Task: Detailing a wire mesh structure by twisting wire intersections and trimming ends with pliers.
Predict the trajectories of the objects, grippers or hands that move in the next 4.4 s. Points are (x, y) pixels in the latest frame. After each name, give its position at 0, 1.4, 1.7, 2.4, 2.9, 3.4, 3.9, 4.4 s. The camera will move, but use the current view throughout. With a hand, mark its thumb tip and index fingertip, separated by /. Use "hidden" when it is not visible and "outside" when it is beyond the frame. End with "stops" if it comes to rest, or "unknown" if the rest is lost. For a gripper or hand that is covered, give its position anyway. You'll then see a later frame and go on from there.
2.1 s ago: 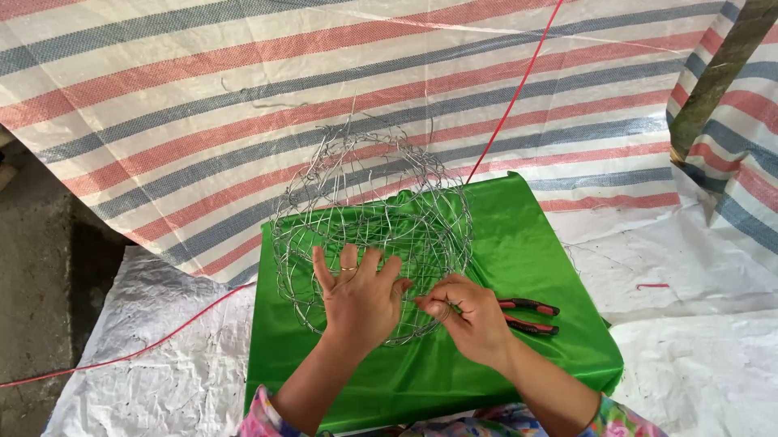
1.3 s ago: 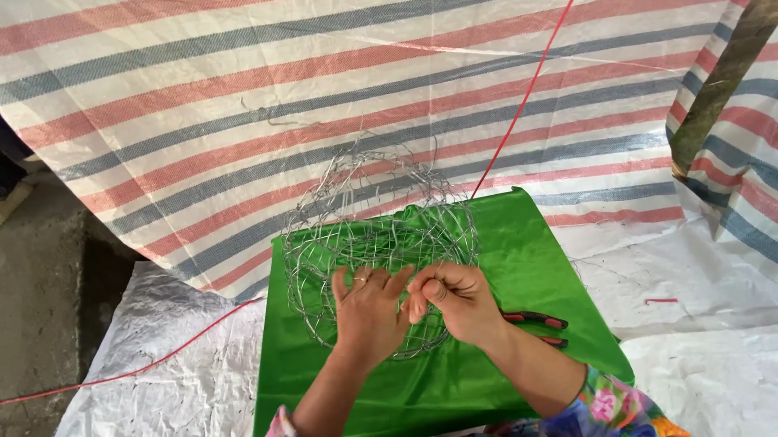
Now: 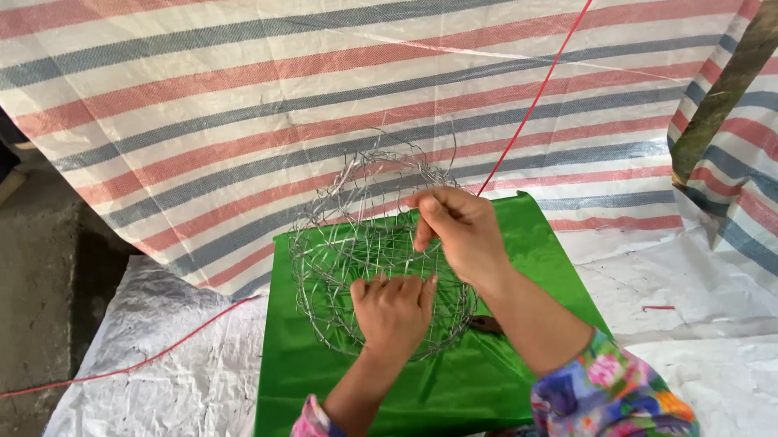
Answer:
left hand: (429, 274)/(413, 293) (422, 274)/(414, 296) (413, 307)/(423, 270) (419, 286)/(432, 275) (430, 278)/(435, 263) (436, 283)/(433, 269) (429, 279)/(425, 277) (423, 302)/(422, 288)
right hand: (423, 204)/(410, 203) (428, 232)/(427, 255) (438, 256)/(430, 251) (418, 304)/(432, 290) (421, 295)/(433, 297) (426, 297)/(439, 304) (426, 304)/(431, 299) (425, 281)/(432, 284)

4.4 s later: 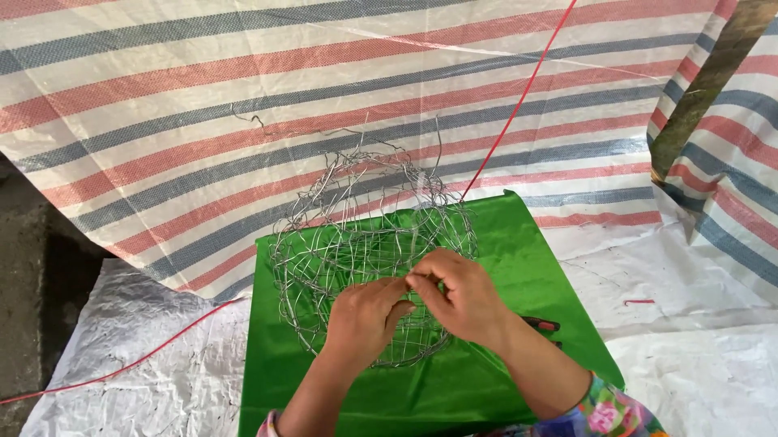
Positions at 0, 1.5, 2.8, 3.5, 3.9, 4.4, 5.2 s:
wire mesh basket: (371, 260) (371, 250) (369, 253) (390, 241) stops
left hand: (409, 302)/(407, 287) (422, 315)/(410, 281) (413, 310)/(415, 301) (401, 312)/(402, 304) (396, 310)/(398, 302) (375, 328)/(367, 311) (311, 345)/(285, 327)
right hand: (410, 280)/(417, 283) (411, 283)/(405, 276) (406, 291)/(405, 280) (407, 276)/(409, 280) (403, 275)/(405, 277) (472, 250)/(471, 237) (472, 237)/(473, 241)

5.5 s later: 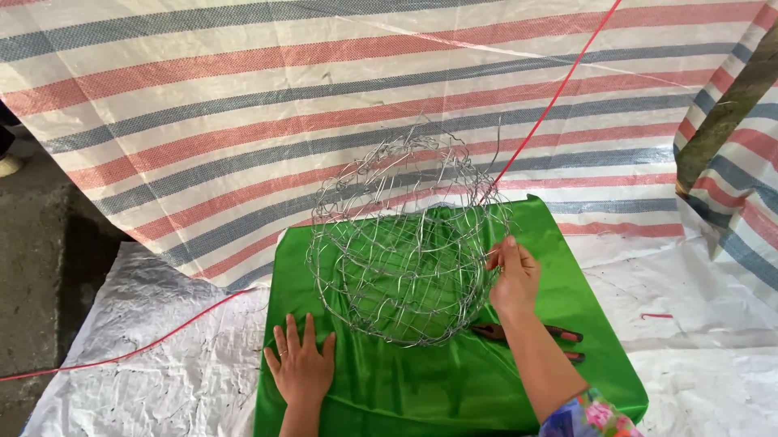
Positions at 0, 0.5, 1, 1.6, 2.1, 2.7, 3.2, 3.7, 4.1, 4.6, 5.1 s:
wire mesh basket: (408, 240) (410, 238) (422, 249) (405, 260) (406, 269) (406, 261) (402, 261) (407, 260) (403, 262) (391, 260) (393, 264)
left hand: (332, 337)/(306, 318) (295, 375)/(261, 356) (287, 261)/(270, 250) (273, 274)/(273, 279) (355, 310)/(352, 301) (415, 292)/(408, 278) (402, 290)/(391, 282) (422, 291)/(393, 269) (416, 304)/(401, 298) (428, 322)/(414, 309) (427, 323)/(417, 313)
right hand: (512, 240)/(502, 265) (553, 232)/(546, 233) (567, 247)/(555, 276) (529, 255)/(524, 283) (511, 262)/(499, 267) (421, 314)/(426, 301) (430, 309)/(430, 293) (431, 305)/(428, 286) (444, 290)/(447, 283) (437, 240)/(435, 236) (431, 273)/(431, 273)

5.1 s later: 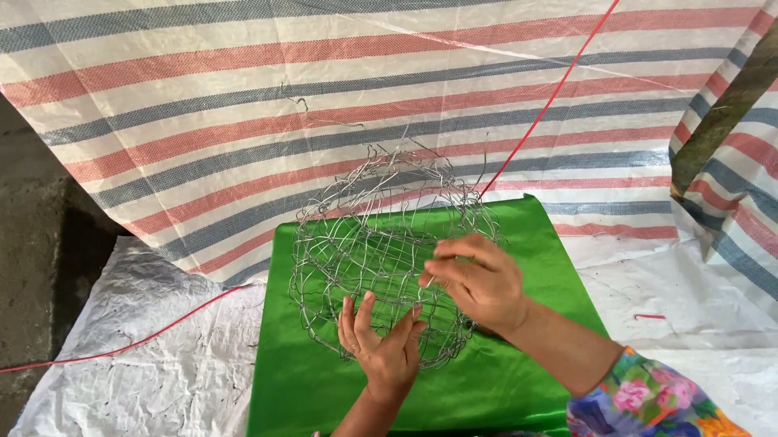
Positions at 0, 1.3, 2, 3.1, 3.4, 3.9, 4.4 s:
wire mesh basket: (391, 260) (395, 256) (407, 258) (410, 253) (413, 254) (417, 255) (422, 259)
left hand: (424, 318)/(414, 309) (422, 309)/(416, 301) (438, 279)/(426, 270) (446, 276)/(435, 277) (443, 273)/(428, 281) (443, 275)/(433, 274) (442, 281)/(436, 273)
right hand: (428, 268)/(429, 267) (445, 296)/(444, 265) (441, 281)/(435, 278) (439, 314)/(449, 334) (446, 331)/(469, 354) (444, 320)/(446, 312) (449, 259)/(443, 262)

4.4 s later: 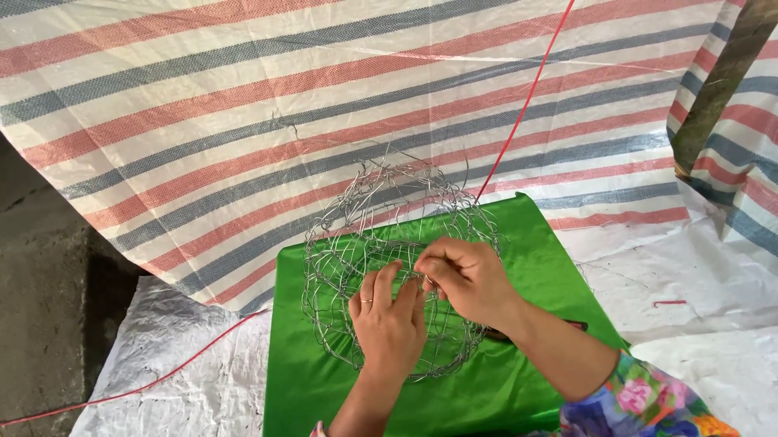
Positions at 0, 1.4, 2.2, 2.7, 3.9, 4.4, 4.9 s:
left hand: (423, 289)/(416, 281) (432, 282)/(411, 267) (425, 264)/(415, 262) (423, 266)/(412, 259) (432, 267)/(421, 253) (430, 267)/(418, 261) (429, 265)/(418, 264)
right hand: (424, 267)/(419, 271) (419, 263)/(425, 252) (417, 252)/(418, 255) (409, 252)/(409, 252) (423, 250)/(421, 248) (428, 233)/(415, 224) (427, 240)/(416, 225)

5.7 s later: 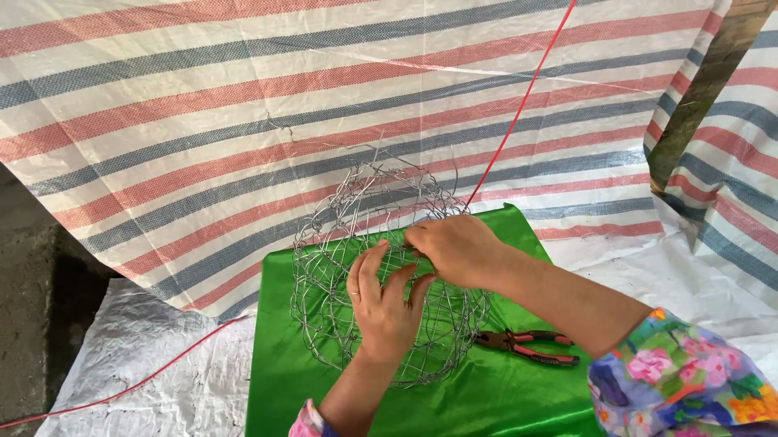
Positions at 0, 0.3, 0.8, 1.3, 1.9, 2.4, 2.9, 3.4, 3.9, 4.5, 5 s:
left hand: (439, 272)/(413, 269) (435, 270)/(409, 268) (430, 270)/(410, 260) (426, 274)/(407, 263) (420, 272)/(412, 260) (427, 274)/(409, 257) (425, 265)/(409, 245) (414, 264)/(412, 248) (409, 265)/(417, 248) (416, 265)/(414, 259) (427, 265)/(415, 257)
right hand: (434, 236)/(422, 251) (435, 237)/(405, 238) (435, 245)/(400, 227) (439, 274)/(422, 253) (420, 258)/(408, 254) (417, 258)/(406, 256) (415, 251)/(401, 254) (424, 247)/(409, 259) (420, 248)/(411, 264) (441, 252)/(427, 245) (437, 250)/(431, 248)

